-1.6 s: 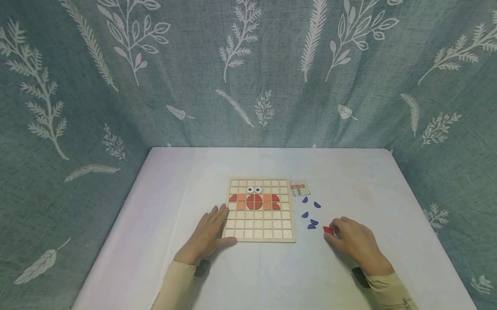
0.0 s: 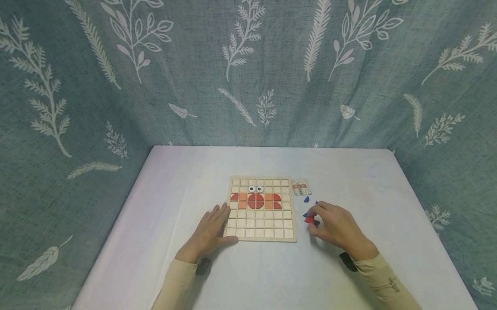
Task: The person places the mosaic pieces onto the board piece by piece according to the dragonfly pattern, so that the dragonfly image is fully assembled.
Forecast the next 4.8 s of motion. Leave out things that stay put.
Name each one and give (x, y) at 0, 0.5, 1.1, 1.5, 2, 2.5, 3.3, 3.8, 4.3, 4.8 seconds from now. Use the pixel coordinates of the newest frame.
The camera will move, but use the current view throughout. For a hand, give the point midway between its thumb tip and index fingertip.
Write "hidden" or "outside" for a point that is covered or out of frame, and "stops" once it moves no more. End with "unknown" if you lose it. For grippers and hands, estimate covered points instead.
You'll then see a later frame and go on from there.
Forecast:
red quarter-circle mosaic piece: (309, 220) (291, 216) (265, 209) (251, 205) (240, 204) (236, 204) stops
right hand: (304, 219) (286, 215) (260, 209) (245, 205) (234, 203) (228, 203) (227, 206) (227, 206) (227, 205) (234, 199)

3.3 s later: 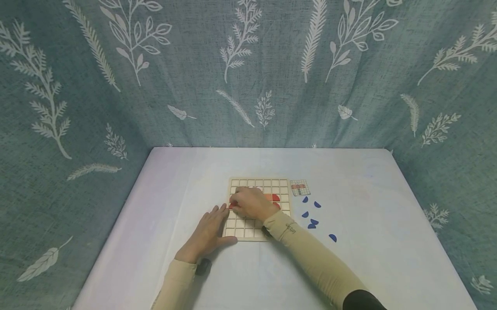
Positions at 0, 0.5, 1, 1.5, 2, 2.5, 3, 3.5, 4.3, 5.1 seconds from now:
blue semicircle mosaic piece: (317, 204) (317, 204) (317, 204) (317, 204) (317, 204) (317, 204) (317, 205) (319, 207) (302, 203) (270, 201)
right hand: (226, 207) (226, 206) (226, 206) (233, 199) (267, 195) (305, 201) (310, 205) (311, 207) (295, 203) (263, 202)

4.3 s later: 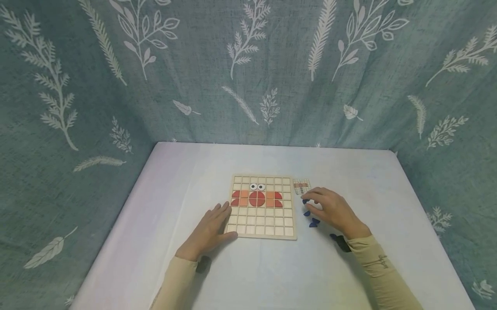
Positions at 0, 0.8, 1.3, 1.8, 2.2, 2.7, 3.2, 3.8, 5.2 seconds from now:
blue semicircle mosaic piece: (305, 201) (273, 199) (261, 202) (253, 210) stops
right hand: (297, 202) (266, 200) (253, 203) (246, 210) (246, 211) (245, 211) (246, 212) (266, 203) (301, 199)

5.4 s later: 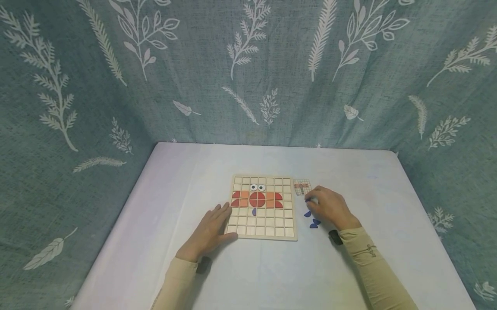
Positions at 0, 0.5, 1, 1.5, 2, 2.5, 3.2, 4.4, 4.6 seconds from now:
blue semicircle mosaic piece: (308, 199) (308, 199) (307, 198) (301, 199) (287, 202) (276, 207) (261, 211) stops
right hand: (300, 200) (299, 201) (299, 200) (294, 199) (281, 203) (269, 207) (254, 212) stops

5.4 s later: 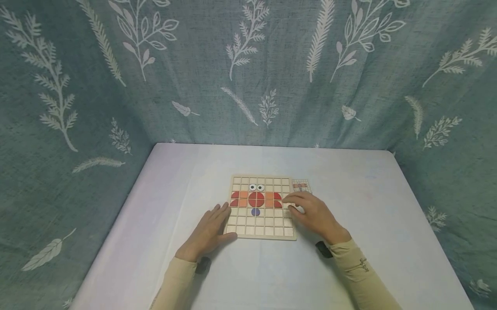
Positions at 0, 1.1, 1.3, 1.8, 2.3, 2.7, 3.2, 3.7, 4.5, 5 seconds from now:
blue semicircle mosaic piece: hidden (315, 221) (315, 221) (316, 221) (318, 220) (318, 220) (317, 219) (305, 216) (268, 218) (254, 219)
right hand: (279, 204) (309, 219) (308, 220) (308, 221) (311, 220) (311, 221) (310, 219) (298, 216) (262, 217) (247, 219)

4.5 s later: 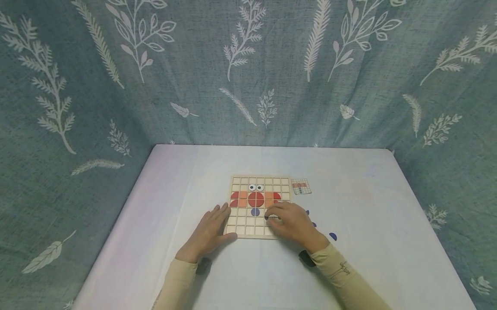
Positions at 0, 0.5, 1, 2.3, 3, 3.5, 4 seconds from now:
blue semicircle mosaic piece: (267, 218) (253, 219) stops
right hand: (261, 217) (246, 219) (244, 221) (246, 223) (265, 215) (292, 206) (302, 208)

